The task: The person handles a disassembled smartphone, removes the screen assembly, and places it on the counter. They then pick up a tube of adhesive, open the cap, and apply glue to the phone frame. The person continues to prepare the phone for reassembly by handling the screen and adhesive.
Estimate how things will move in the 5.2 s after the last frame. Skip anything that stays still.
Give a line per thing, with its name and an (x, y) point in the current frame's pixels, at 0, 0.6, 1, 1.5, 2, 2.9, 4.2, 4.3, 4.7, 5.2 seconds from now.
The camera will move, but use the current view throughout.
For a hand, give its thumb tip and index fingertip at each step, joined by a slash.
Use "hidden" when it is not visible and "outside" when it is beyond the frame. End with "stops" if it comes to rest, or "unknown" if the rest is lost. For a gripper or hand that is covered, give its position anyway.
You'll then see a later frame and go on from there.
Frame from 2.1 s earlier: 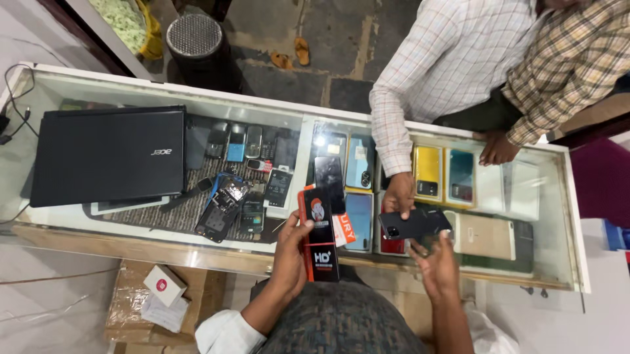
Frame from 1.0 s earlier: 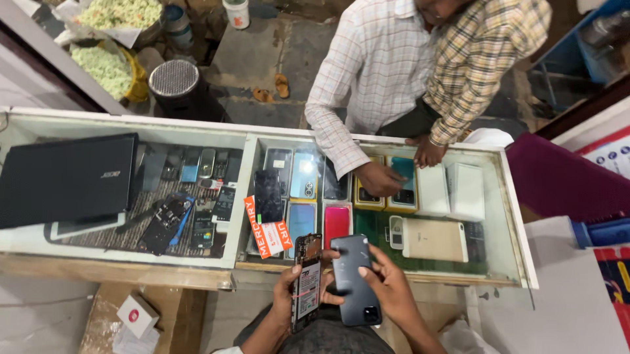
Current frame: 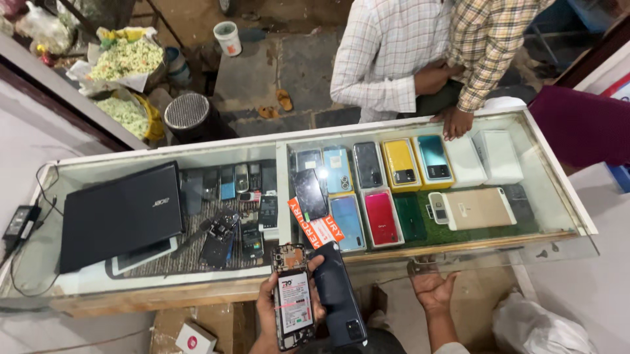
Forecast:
disassembled smartphone with HD+ front film: (293, 297) (319, 272) (345, 254) (383, 245) (424, 254) (381, 231) (405, 224) stops
dark blue smartphone: (338, 295) (359, 277) (380, 265) (410, 263) (447, 279) (513, 272) (510, 177) (508, 174) (499, 158) (499, 158)
phone battery with white label: (295, 303) (320, 277) (346, 261) (384, 253) (421, 261) (381, 237) (407, 230) stops
red rubber band: (294, 305) (319, 279) (345, 265) (384, 254) (421, 263) (380, 240) (407, 231) stops
long wooden cabinet flap: (423, 264) (431, 277) (439, 277) (449, 271) stops
left hand: (273, 272)/(320, 259) (303, 246)/(347, 240) (330, 230)/(372, 226) (377, 221)/(409, 223) (430, 234)/(455, 240) (372, 207)/(403, 214) (397, 203)/(415, 210) stops
right hand: (475, 257)/(422, 232) (463, 263)/(439, 250) (447, 257)/(425, 252) (457, 275)/(441, 285) (472, 297)/(463, 283) (533, 269)/(530, 263) (524, 171)/(543, 168) (522, 170)/(540, 167) (510, 165)/(535, 159) (504, 176)/(534, 168)

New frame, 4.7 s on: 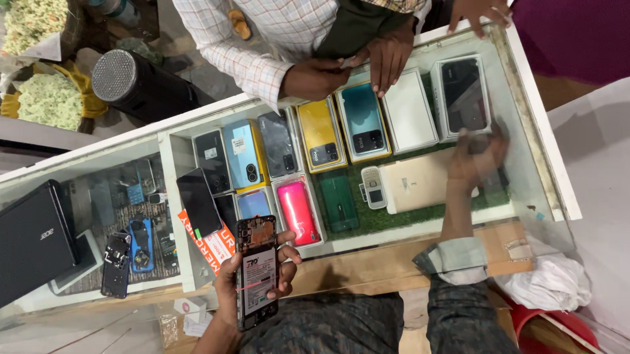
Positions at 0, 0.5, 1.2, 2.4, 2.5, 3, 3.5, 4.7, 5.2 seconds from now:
disassembled smartphone with HD+ front film: (258, 271) (249, 279) (213, 305) (146, 341) (146, 338) (162, 329) (148, 288) (208, 265) (196, 270)
phone battery with white label: (259, 280) (250, 287) (216, 317) (151, 346) (152, 343) (168, 334) hidden hidden hidden
red rubber band: (258, 283) (249, 293) (215, 322) (151, 350) (153, 348) (169, 337) hidden hidden hidden
long wooden cabinet flap: (369, 270) (369, 270) (369, 270) (360, 277) (365, 261) (343, 263) stops
small white keypad phone: (373, 188) (373, 188) (363, 192) (357, 193) stops
left hand: (233, 251)/(292, 233) (222, 261)/(285, 238) (179, 292)/(257, 257) (106, 334)/(161, 288) (108, 331)/(161, 285) (129, 320)/(174, 285) (138, 286)/(154, 257) (164, 283)/(185, 240) (147, 293)/(174, 252)
right hand: (460, 118)/(498, 103) (450, 135)/(497, 118) (340, 203)/(350, 184) (410, 265)/(385, 284) (413, 264)/(379, 263) (327, 299)/(328, 304) (167, 306)/(177, 284) (235, 263)/(238, 253) (226, 266)/(229, 253)

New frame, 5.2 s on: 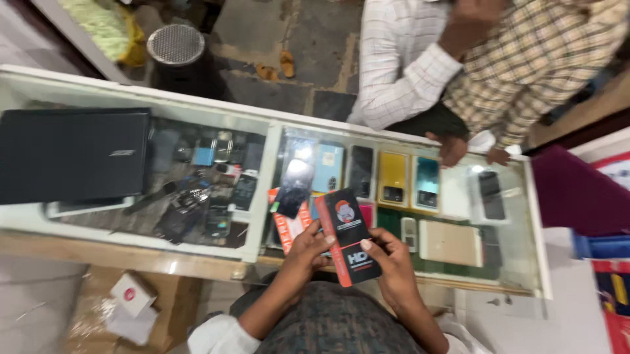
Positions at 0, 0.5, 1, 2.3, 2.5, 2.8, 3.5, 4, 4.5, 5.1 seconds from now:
disassembled smartphone with HD+ front film: (348, 237) (293, 229) (299, 242) (298, 233) (271, 230) (269, 236) (270, 235) (272, 236) (263, 230) (256, 227)
phone battery with white label: hidden hidden hidden hidden (280, 230) (275, 243) (278, 242) (277, 242) (270, 232) (264, 230)
red rubber band: hidden hidden hidden hidden hidden (276, 247) (273, 247) (286, 249) (299, 236) (299, 262)
left hand: (332, 238)/(338, 217) (306, 236)/(301, 214) (303, 231)/(308, 212) (306, 234)/(298, 214) (288, 229)/(293, 198) (267, 239)/(300, 200) (273, 240)/(292, 201) (267, 239)/(291, 203) (259, 231)/(270, 195) (258, 229)/(264, 193)
right hand: (365, 243)/(364, 235) (308, 259)/(313, 242) (315, 260)/(310, 247) (314, 262)/(320, 242) (276, 280)/(280, 252) (297, 246)/(290, 233) (290, 251)/(281, 240) (302, 242)/(302, 240) (312, 242)/(315, 240) (299, 270)/(302, 266)

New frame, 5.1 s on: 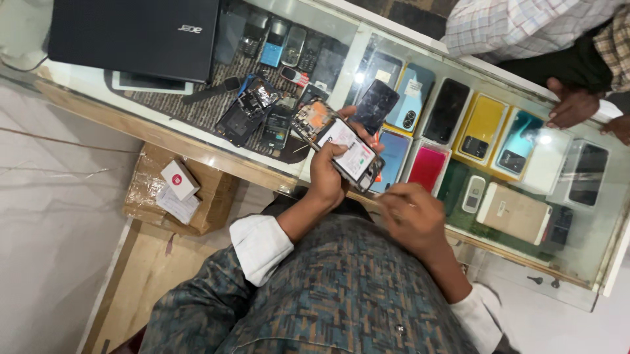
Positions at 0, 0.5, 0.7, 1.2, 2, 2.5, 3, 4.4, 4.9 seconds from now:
disassembled smartphone with HD+ front film: (339, 146) (358, 173) (370, 174) (401, 194) (410, 196) (407, 197) (396, 190) (398, 207) (365, 178)
phone battery with white label: (346, 150) (362, 182) (371, 185) (397, 209) (405, 208) (401, 211) (394, 202) (390, 225) (368, 189)
red rubber band: (379, 195) (422, 183) stops
left hand: (342, 148)/(354, 108) (360, 180)/(397, 140) (371, 186)/(407, 144) (396, 208)/(425, 194) (414, 204)/(430, 206) (407, 202)/(429, 196) (395, 200)/(418, 181) (404, 225)/(411, 211) (335, 144)/(395, 144)
right hand: (376, 202)/(382, 199) (418, 188)/(425, 184) (441, 179)/(449, 177) (434, 181)/(442, 175) (440, 185)/(449, 176) (435, 178)/(444, 170) (426, 177)/(435, 170) (406, 201)/(415, 191) (415, 221)/(425, 217)

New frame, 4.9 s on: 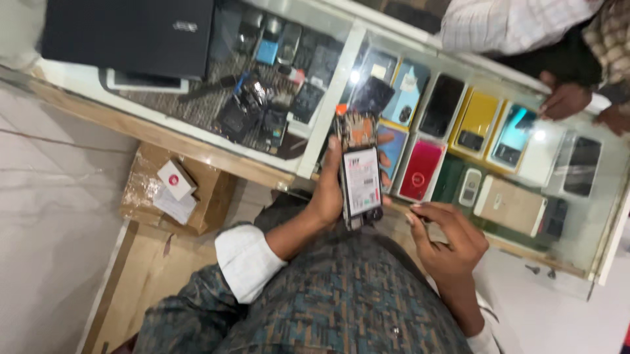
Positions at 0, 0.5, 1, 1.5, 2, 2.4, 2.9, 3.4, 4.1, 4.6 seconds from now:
disassembled smartphone with HD+ front film: (359, 170) (365, 183) (375, 194) (438, 197) (459, 205) (425, 191) (378, 159) (379, 166) (427, 201) (442, 208)
phone battery with white label: (362, 181) (368, 191) (372, 198) (428, 201) (450, 208) (420, 195) (378, 165) (378, 170) (420, 200) (432, 206)
left hand: (329, 138)/(388, 137) (343, 153)/(386, 151) (350, 165)/(382, 159) (413, 170)/(438, 171) (445, 172)/(464, 185) (416, 158)/(438, 171) (369, 127)/(393, 141) (363, 135)/(389, 145) (407, 171)/(428, 178) (422, 179)/(439, 186)
right hand: (408, 212)/(418, 208) (375, 228)/(387, 223) (393, 241)/(401, 236) (446, 254)/(449, 249) (469, 247)/(473, 245) (428, 233)/(435, 230) (379, 206)/(378, 200) (388, 212)/(395, 210) (445, 251)/(458, 251) (460, 262)/(470, 260)

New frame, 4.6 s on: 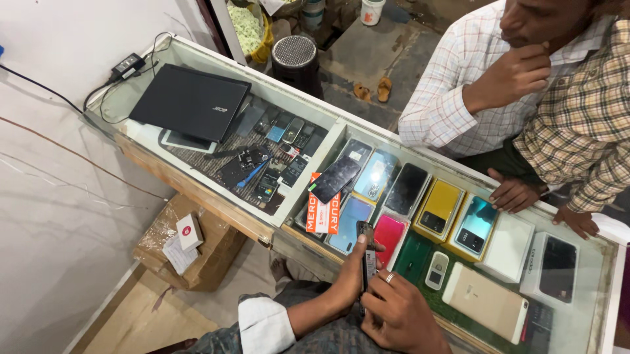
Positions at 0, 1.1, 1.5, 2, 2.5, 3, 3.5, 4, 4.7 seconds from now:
disassembled smartphone with HD+ front film: (367, 263) (358, 270) (354, 265) (357, 270) (348, 260) (319, 230) (319, 223) (359, 256) (341, 243)
phone battery with white label: (370, 267) (360, 274) (356, 270) (365, 268) (376, 261) (427, 267) (429, 281) (422, 273) (411, 259)
left hand: (359, 238)/(381, 251) (353, 242)/(378, 259) (343, 237)/(376, 249) (342, 238)/(377, 251) (330, 232)/(371, 240) (298, 199)/(353, 207) (296, 197)/(348, 201) (334, 225)/(379, 230) (329, 214)/(371, 223)
right hand: (369, 311)/(371, 305) (356, 312)/(354, 304) (356, 308)/(349, 296) (363, 306)/(366, 294) (393, 278)/(406, 272) (438, 282)/(451, 272) (421, 295)/(425, 286) (367, 258)/(377, 251) (342, 233)/(346, 228)

